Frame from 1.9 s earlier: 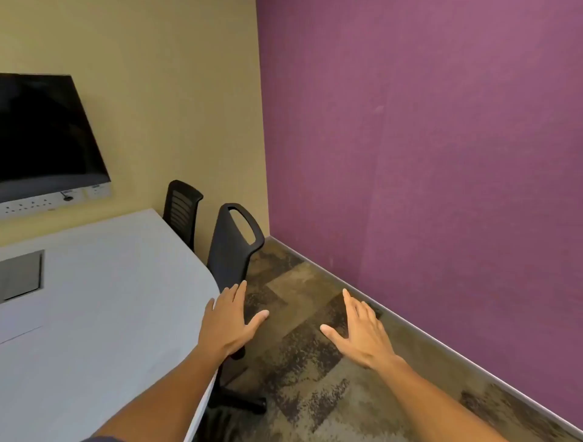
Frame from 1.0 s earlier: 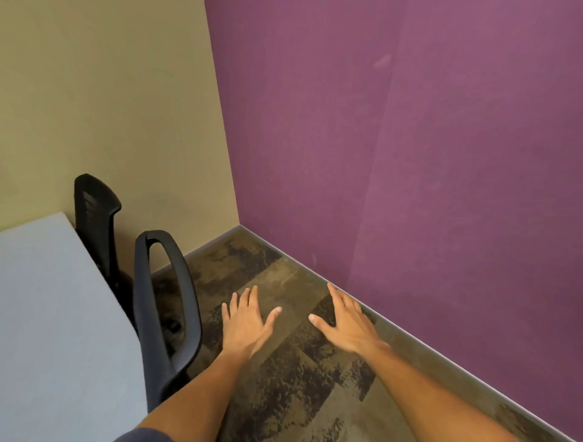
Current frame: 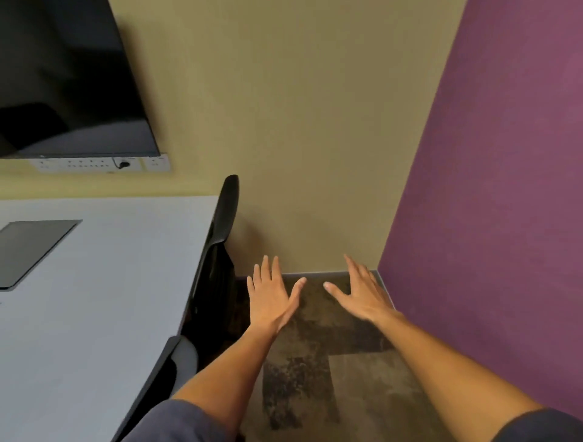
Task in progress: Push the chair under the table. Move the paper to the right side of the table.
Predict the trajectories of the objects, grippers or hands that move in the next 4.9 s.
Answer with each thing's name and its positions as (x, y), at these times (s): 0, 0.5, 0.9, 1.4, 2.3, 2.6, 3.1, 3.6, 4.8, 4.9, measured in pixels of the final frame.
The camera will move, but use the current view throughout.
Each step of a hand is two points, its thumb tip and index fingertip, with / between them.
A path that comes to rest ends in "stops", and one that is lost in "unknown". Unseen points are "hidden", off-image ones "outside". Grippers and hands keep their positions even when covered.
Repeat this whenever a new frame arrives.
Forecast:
white paper sheet: outside outside outside outside outside outside outside outside (137, 255) (124, 254)
left hand: (301, 275)/(273, 255) (191, 232)/(161, 228) (133, 233)/(94, 241) (66, 265)/(14, 282) outside outside outside outside (113, 263)/(104, 268) (116, 266)/(83, 268)
right hand: (325, 282)/(347, 253) (209, 222)/(215, 197) (159, 211)/(153, 191) (102, 234)/(88, 217) outside outside outside outside (158, 235)/(160, 234) (159, 235)/(159, 229)

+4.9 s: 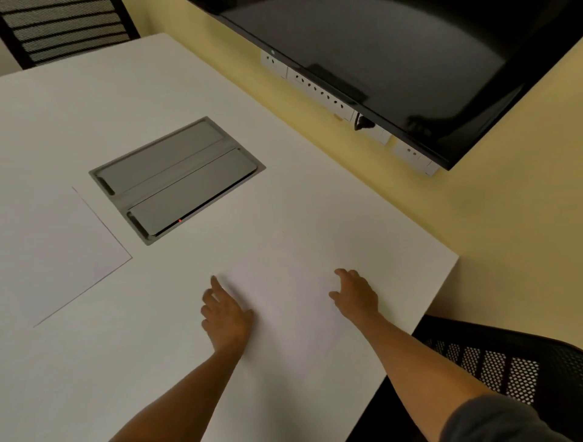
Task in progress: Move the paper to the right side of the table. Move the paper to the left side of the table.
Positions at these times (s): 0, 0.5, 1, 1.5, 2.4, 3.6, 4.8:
white paper sheet: (55, 251) (55, 251) (55, 251) (46, 251) (14, 301) outside outside
left hand: (252, 312)/(217, 284) (203, 292)/(175, 265) (56, 284)/(16, 272) (51, 294)/(33, 279) outside outside unknown
right hand: (333, 291)/(337, 273) (295, 265)/(314, 234) (133, 300)/(151, 258) (72, 288)/(103, 248) (65, 307)/(59, 300) outside outside

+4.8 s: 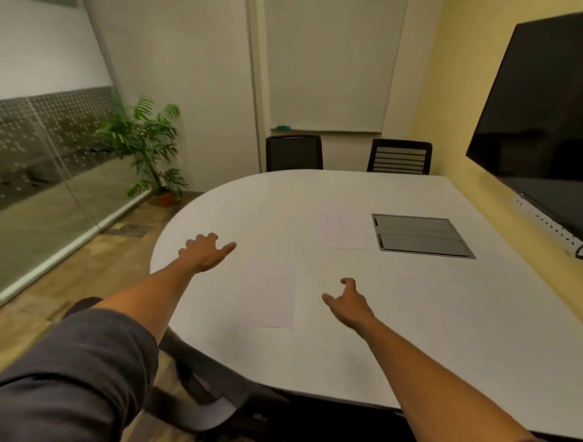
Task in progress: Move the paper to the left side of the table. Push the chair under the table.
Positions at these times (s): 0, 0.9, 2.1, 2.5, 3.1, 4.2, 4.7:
left hand: (234, 243)/(215, 237) outside (43, 187)/(36, 186) (78, 167)/(75, 164) (152, 143)/(153, 145) (253, 134)/(264, 133) (293, 126)/(306, 124)
right hand: (323, 294)/(342, 281) (58, 247)/(91, 225) (81, 186)/(101, 179) (103, 166)/(120, 161) (172, 148)/(185, 147) (258, 147)/(267, 149) (292, 145)/(300, 148)

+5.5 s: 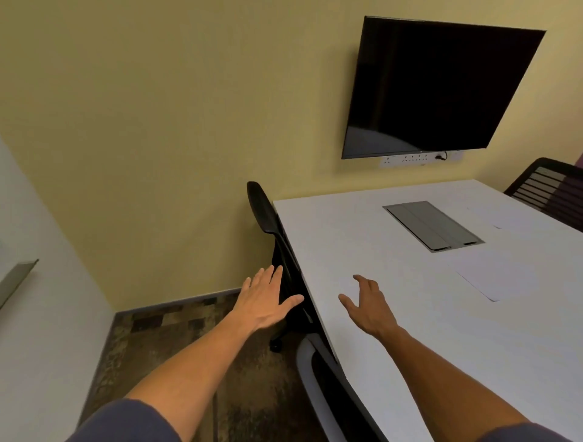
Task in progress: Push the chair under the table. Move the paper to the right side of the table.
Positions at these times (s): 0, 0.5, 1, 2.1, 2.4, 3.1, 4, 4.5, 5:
white paper sheet: (496, 276) (496, 276) (496, 276) (496, 276) (496, 276) (489, 271) (487, 319) (457, 368) (447, 365)
left hand: (301, 295)/(278, 265) (320, 253)/(313, 235) (335, 240)/(341, 224) unknown
right hand: (341, 296)/(356, 278) (344, 266)/(361, 259) (353, 267)/(375, 268) (365, 299)/(382, 321) (416, 283)/(443, 307) (498, 291)/(501, 294) (499, 359)/(495, 357) (472, 420)/(473, 421) (480, 402)/(514, 434)

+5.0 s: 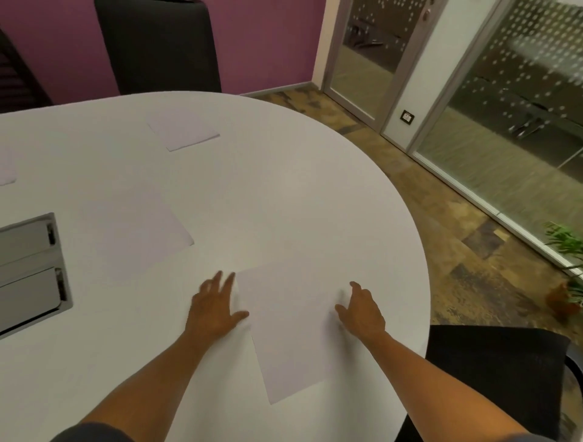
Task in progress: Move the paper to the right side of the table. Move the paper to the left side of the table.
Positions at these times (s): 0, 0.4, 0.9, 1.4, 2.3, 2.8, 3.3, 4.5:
white paper sheet: (293, 324) (292, 324) (297, 324) (309, 330) stops
white paper sheet: (135, 230) (135, 230) (135, 230) (135, 230) (123, 226) outside outside outside
left hand: (249, 309)/(230, 270) (263, 348)/(249, 305) (267, 349)/(253, 303) (180, 265)/(150, 229) (146, 273)/(125, 241) outside outside outside
right hand: (337, 304)/(352, 283) (317, 340)/(304, 299) (324, 333)/(303, 295) (219, 263)/(223, 225) (164, 231)/(168, 227) (65, 320)/(66, 313) outside outside/(20, 385)

